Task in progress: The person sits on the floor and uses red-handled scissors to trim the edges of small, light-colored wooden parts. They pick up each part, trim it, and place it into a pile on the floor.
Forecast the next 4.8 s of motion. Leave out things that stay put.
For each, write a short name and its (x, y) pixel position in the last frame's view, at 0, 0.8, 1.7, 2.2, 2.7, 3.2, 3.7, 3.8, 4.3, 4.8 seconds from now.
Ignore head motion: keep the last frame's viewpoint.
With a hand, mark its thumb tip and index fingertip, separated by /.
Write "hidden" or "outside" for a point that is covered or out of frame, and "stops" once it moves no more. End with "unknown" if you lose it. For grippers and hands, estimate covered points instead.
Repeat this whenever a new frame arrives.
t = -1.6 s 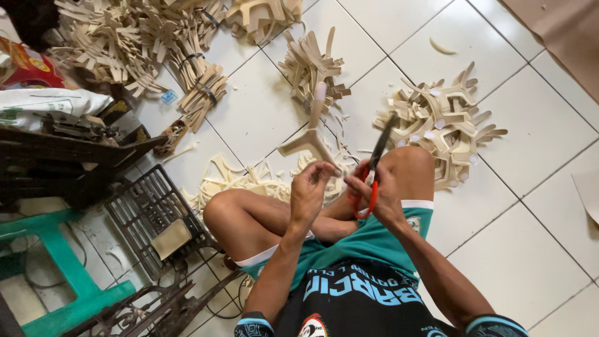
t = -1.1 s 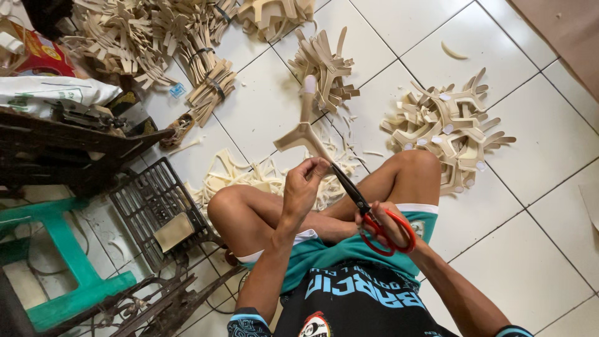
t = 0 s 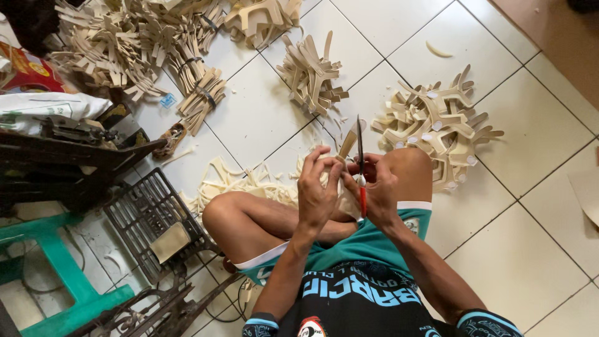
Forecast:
red-handled scissors: (361, 176) (361, 201) (360, 190) (352, 209) (353, 211) (348, 194) (352, 203) (351, 204) (348, 206) (344, 209)
beige Y-shaped part: (341, 167) (325, 176) (279, 170) (271, 177) (270, 178) (294, 188) (276, 157) (277, 155) (297, 135) (313, 135)
left hand: (338, 164)/(338, 165) (318, 163)/(320, 164) (307, 162)/(300, 155) (302, 173)/(300, 156) (302, 174)/(301, 158) (323, 182)/(318, 166) (304, 172)/(306, 166) (306, 175)/(307, 169) (293, 168)/(286, 152) (307, 176)/(302, 156)
right hand: (342, 175)/(357, 158) (370, 196)/(357, 214) (347, 197)/(350, 182) (352, 211)/(351, 228) (352, 214)/(352, 228) (356, 200)/(345, 214) (352, 204)/(346, 216) (350, 207)/(349, 221) (346, 209)/(349, 223) (338, 213)/(346, 226)

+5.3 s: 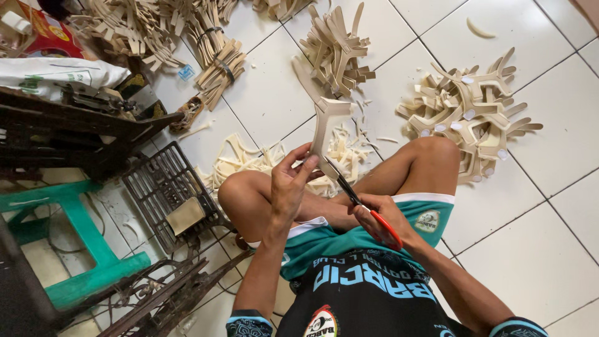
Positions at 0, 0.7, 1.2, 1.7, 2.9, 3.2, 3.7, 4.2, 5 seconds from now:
red-handled scissors: (358, 202) (363, 198) (361, 197) (370, 206) (367, 190) (365, 192) (372, 187) (369, 201) (366, 197)
beige Y-shaped part: (325, 114) (327, 127) (325, 140) (326, 149) (313, 162) (305, 162) (311, 161) (313, 154) (330, 163)
left hand: (315, 159)/(314, 144) (333, 172)/(327, 155) (323, 150)/(324, 144) (318, 152)/(319, 137) (312, 150)/(308, 144) (308, 148)/(305, 146) (321, 154)/(315, 145) (326, 163)/(312, 147) (327, 161)/(320, 153)
right hand: (354, 208)/(353, 216) (354, 193)/(352, 205) (360, 199)/(358, 214) (361, 200)/(365, 219) (363, 194)/(354, 194) (363, 194)/(357, 203) (371, 187)/(373, 205) (367, 210)/(368, 211) (363, 202)/(362, 214)

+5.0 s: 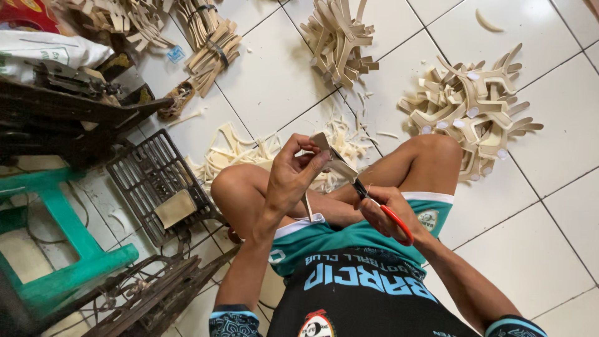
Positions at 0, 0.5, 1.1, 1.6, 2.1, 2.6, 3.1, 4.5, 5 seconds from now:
red-handled scissors: (363, 194) (399, 181) (431, 182) (412, 192) (404, 197) (403, 194) (442, 138) (398, 156) (384, 166)
beige Y-shaped part: (331, 161) (335, 147) (342, 39) (345, 33) (345, 33) (345, 33) hidden hidden hidden
beige Y-shaped part: hidden hidden hidden hidden (469, 93) (450, 89) (407, 133) (366, 161) (348, 130)
left hand: (326, 157)/(319, 148) (333, 144)/(326, 130) (337, 71)/(318, 50) (341, 74)/(318, 50) (459, 107)/(449, 83) (431, 90)/(427, 84) (379, 153)/(375, 138) (355, 161)/(353, 151) (319, 151)/(312, 137)
right hand: (361, 199)/(359, 210) (404, 181)/(393, 193) (431, 180)/(413, 190) (411, 190)/(395, 199) (406, 195)/(387, 200) (404, 192)/(387, 196) (413, 143)/(421, 140) (378, 171)/(383, 161) (367, 176)/(380, 162)

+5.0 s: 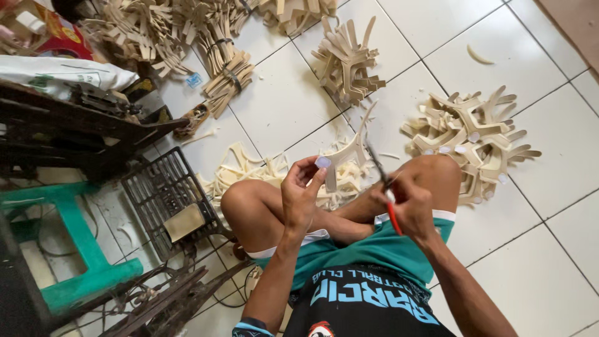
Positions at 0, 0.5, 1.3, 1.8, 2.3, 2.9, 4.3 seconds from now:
red-handled scissors: (387, 184) (375, 198) (375, 191) (369, 209) (366, 220) (387, 173) (369, 211)
beige Y-shaped part: (352, 150) (351, 161) (345, 165) (315, 140) (306, 139) (348, 165) (340, 185)
left hand: (324, 169)/(317, 156) (330, 176)/(324, 163) (350, 180)/(344, 172) (333, 171)/(336, 175) (329, 172)/(330, 174) (355, 202)/(355, 204) (331, 168)/(332, 171)
right hand: (371, 194)/(383, 181) (363, 215)/(381, 198) (353, 189)/(363, 181) (359, 213)/(359, 213) (382, 221)/(361, 236) (363, 184)/(368, 179) (374, 213)/(366, 225)

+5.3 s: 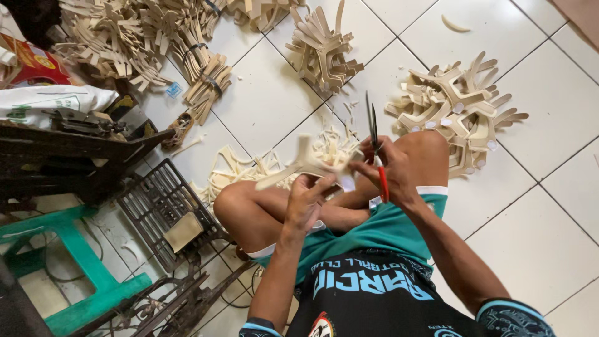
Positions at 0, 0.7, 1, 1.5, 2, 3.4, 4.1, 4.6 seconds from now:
red-handled scissors: (377, 154) (353, 197) (355, 198) (358, 178) (401, 157) (366, 185) (360, 199) (354, 195)
beige Y-shaped part: (311, 166) (271, 168) (273, 170) (299, 171) (254, 120) (297, 109) (327, 115) (319, 128)
left hand: (328, 176)/(326, 167) (306, 164)/(296, 152) (305, 162)/(301, 143) (326, 166)/(328, 151) (282, 129)/(280, 126) (300, 149)/(290, 133) (319, 167)/(310, 143) (314, 167)/(311, 148)
right hand: (355, 165)/(362, 148) (353, 202)/(351, 214) (353, 201)/(353, 213) (365, 182)/(355, 197) (407, 149)/(393, 163) (357, 191)/(357, 192) (353, 207)/(366, 213) (352, 204)/(347, 207)

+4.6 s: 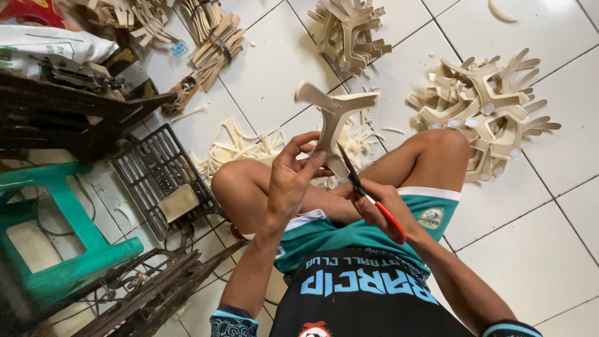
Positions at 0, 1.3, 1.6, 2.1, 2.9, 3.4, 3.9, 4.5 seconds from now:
red-handled scissors: (360, 190) (362, 186) (367, 188) (366, 189) (370, 179) (372, 177) (398, 153) (401, 149)
beige Y-shaped part: (334, 114) (320, 120) (326, 128) (322, 137) (313, 146) (317, 154) (311, 142) (323, 136)
left hand: (322, 155)/(322, 135) (330, 148)/(327, 131) (329, 143)/(326, 136) (315, 135)/(314, 122) (315, 133)/(311, 127) (325, 148)/(322, 144) (320, 143)/(324, 145) (332, 135)/(334, 138)
right hand: (357, 199)/(351, 201) (362, 191)/(361, 210) (364, 187)/(364, 207) (367, 194)/(361, 207) (369, 182)/(363, 191) (372, 183)/(370, 199) (396, 148)/(389, 160) (393, 142)/(389, 153)

